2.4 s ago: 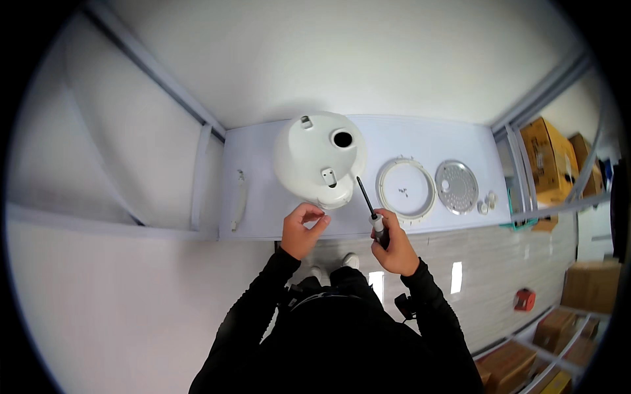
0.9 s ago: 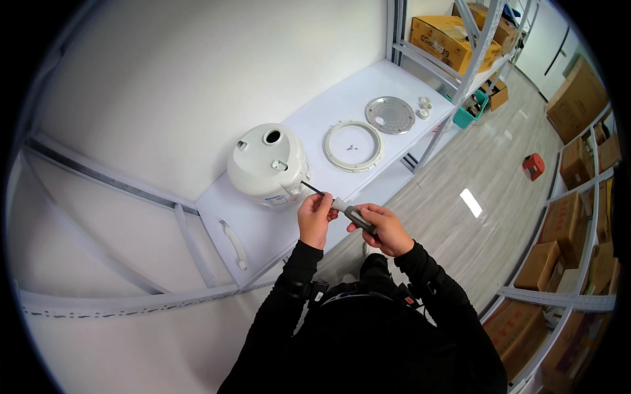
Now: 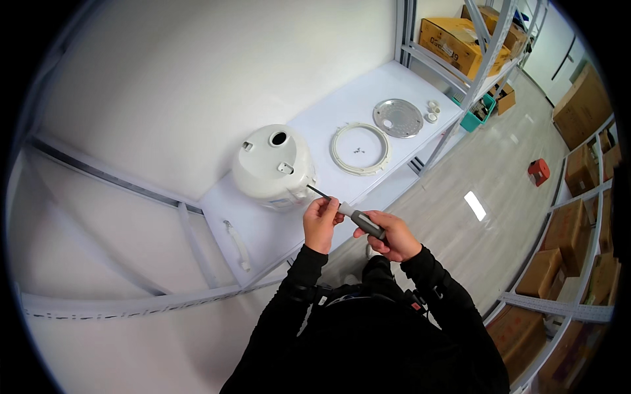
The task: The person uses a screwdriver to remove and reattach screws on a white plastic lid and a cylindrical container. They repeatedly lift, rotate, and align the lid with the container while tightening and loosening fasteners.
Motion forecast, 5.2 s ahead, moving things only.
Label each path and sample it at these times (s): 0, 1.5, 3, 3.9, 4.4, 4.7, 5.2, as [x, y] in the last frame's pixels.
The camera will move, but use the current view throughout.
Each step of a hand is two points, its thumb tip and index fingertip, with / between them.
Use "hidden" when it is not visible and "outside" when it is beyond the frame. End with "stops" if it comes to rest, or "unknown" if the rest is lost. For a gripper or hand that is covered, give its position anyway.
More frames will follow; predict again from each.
left hand: [333, 199]/[334, 200] [347, 208]/[348, 201] [342, 210]/[347, 204] [349, 213]/[351, 203] [349, 209]/[350, 202] [350, 210]/[350, 201] [346, 206]/[347, 198]
right hand: [372, 213]/[358, 217] [366, 221]/[355, 220] [367, 222]/[358, 219] [368, 226]/[366, 211] [364, 228]/[363, 212] [371, 217]/[362, 212] [362, 227]/[363, 211]

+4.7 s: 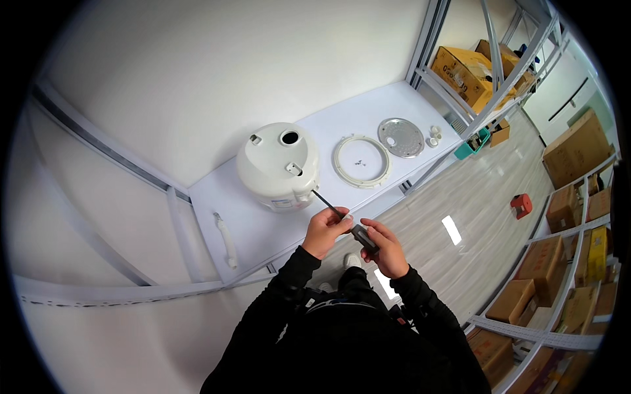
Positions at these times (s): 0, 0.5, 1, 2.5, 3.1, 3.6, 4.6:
grey-handled screwdriver: [348, 222] [348, 219] [349, 220] [377, 195] [342, 150] [329, 147] [335, 165]
small metal screw: hidden hidden hidden [302, 203] hidden hidden [244, 239]
left hand: [348, 220]/[348, 211] [344, 216]/[345, 208] [346, 218]/[346, 210] [301, 211]/[300, 207] [261, 244]/[261, 242] [251, 238]/[253, 238] [300, 212]/[288, 206]
right hand: [369, 230]/[360, 224] [358, 239]/[360, 223] [359, 239]/[359, 225] [399, 199]/[387, 186] [343, 176]/[335, 162] [325, 174]/[323, 162] [337, 195]/[329, 184]

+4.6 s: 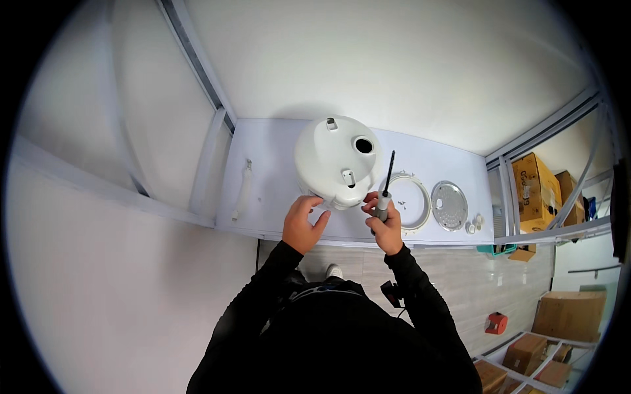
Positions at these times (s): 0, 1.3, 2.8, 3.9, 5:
grey-handled screwdriver: [385, 195] [367, 176] [323, 229] [264, 211] [386, 153]
small white plastic hinge cover: [349, 201] [353, 204] [314, 227] [260, 205] [280, 212]
left hand: [326, 213]/[320, 201] [333, 202]/[325, 203] [299, 232]/[293, 213] [237, 218]/[237, 210] [304, 172]/[283, 157]
right hand: [367, 222]/[367, 207] [354, 196]/[356, 193] [324, 238]/[326, 226] [277, 221]/[274, 211] [377, 169]/[381, 159]

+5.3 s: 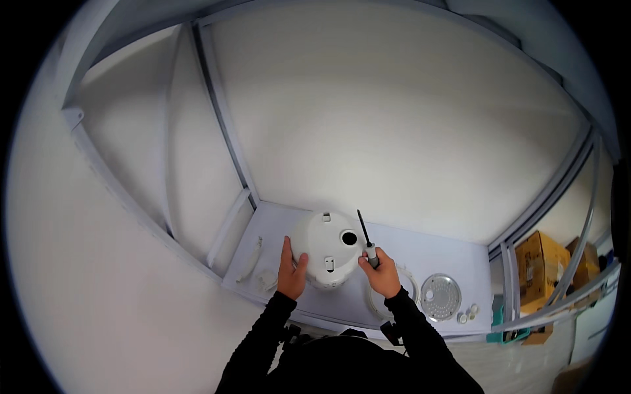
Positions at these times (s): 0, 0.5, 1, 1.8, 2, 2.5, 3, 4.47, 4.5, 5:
grey-handled screwdriver: [369, 245] [375, 244] [380, 247] [393, 256] [394, 254] [403, 269] [403, 285] [328, 362] [333, 357] [338, 347]
white round plastic cooker lid: [328, 243] [329, 237] [328, 237] [328, 250] [329, 250] [334, 289] [332, 315] [268, 326] [268, 326] [269, 334]
left hand: [306, 256]/[287, 239] [317, 258]/[284, 233] [317, 264]/[282, 234] [318, 279]/[277, 241] [315, 281]/[281, 245] [311, 303]/[292, 277] [315, 323]/[299, 294] [248, 348]/[241, 329] stops
right hand: [362, 260]/[366, 259] [359, 261]/[364, 250] [360, 263]/[370, 261] [367, 272]/[377, 267] [368, 272]/[377, 266] [371, 291]/[384, 278] [369, 309]/[385, 297] [313, 356]/[318, 356] [314, 354]/[320, 355] [324, 356]/[329, 352]

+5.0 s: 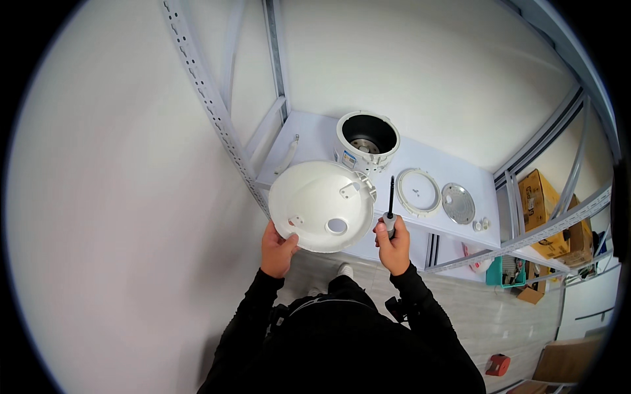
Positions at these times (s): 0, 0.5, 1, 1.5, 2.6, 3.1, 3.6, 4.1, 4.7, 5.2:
grey-handled screwdriver: [389, 216] [395, 219] [377, 228] [414, 200] [434, 186] [434, 186] [432, 189] [434, 178] [430, 156] [416, 137]
white round plastic cooker lid: [321, 207] [333, 207] [344, 191] [360, 189] [385, 189] [388, 193] [385, 194] [386, 184] [380, 152] [372, 125]
left hand: [294, 235]/[289, 214] [299, 233]/[299, 217] [318, 211]/[312, 193] [309, 175]/[323, 172] [356, 198]/[350, 163] [360, 210]/[353, 174] [354, 211]/[350, 175] [353, 191]/[348, 165] [357, 168]/[347, 151] [352, 152]/[342, 139]
right hand: [377, 225]/[380, 224] [373, 229]/[384, 219] [379, 231]/[378, 215] [399, 209]/[404, 205] [413, 191]/[416, 183] [412, 194]/[417, 183] [411, 197]/[416, 186] [414, 187]/[418, 176] [414, 168]/[415, 152] [401, 147]/[404, 135]

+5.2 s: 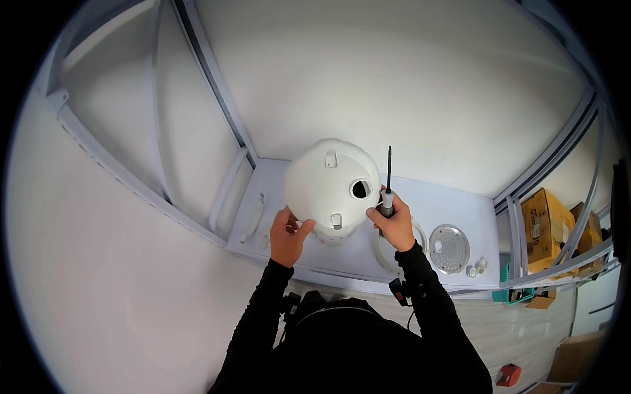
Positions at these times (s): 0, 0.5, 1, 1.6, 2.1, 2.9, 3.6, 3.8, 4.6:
grey-handled screwdriver: [388, 192] [379, 191] [378, 192] [375, 193] [371, 195] [369, 195] [363, 203] stops
left hand: [311, 222]/[299, 205] [313, 216]/[295, 199] [311, 214]/[293, 201] [311, 213]/[289, 199] [315, 211]/[290, 194] [311, 210]/[287, 193] [332, 236]/[293, 192] stops
right hand: [369, 209]/[374, 189] [366, 204]/[372, 203] [364, 205]/[371, 206] [363, 203]/[369, 186] [363, 204]/[368, 188] [361, 206]/[366, 189] [347, 226]/[365, 181] [347, 232]/[366, 182] [348, 235]/[365, 184]

